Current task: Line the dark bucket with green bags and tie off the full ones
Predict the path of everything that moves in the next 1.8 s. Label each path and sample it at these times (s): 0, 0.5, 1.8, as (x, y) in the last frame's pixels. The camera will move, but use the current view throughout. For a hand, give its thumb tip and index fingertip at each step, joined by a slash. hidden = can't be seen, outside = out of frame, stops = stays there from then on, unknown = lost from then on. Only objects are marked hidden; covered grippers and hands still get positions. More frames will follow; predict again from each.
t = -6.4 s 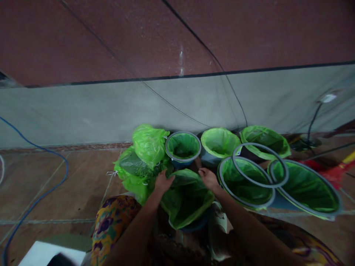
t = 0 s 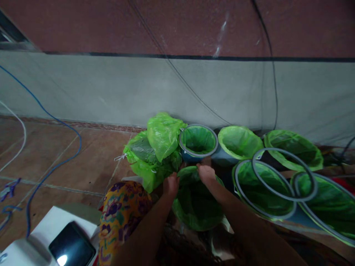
green plastic bin liner: (198, 198) (195, 198) (188, 193)
left hand: (178, 178)/(177, 178) (179, 173)/(175, 159) (186, 166)/(184, 156)

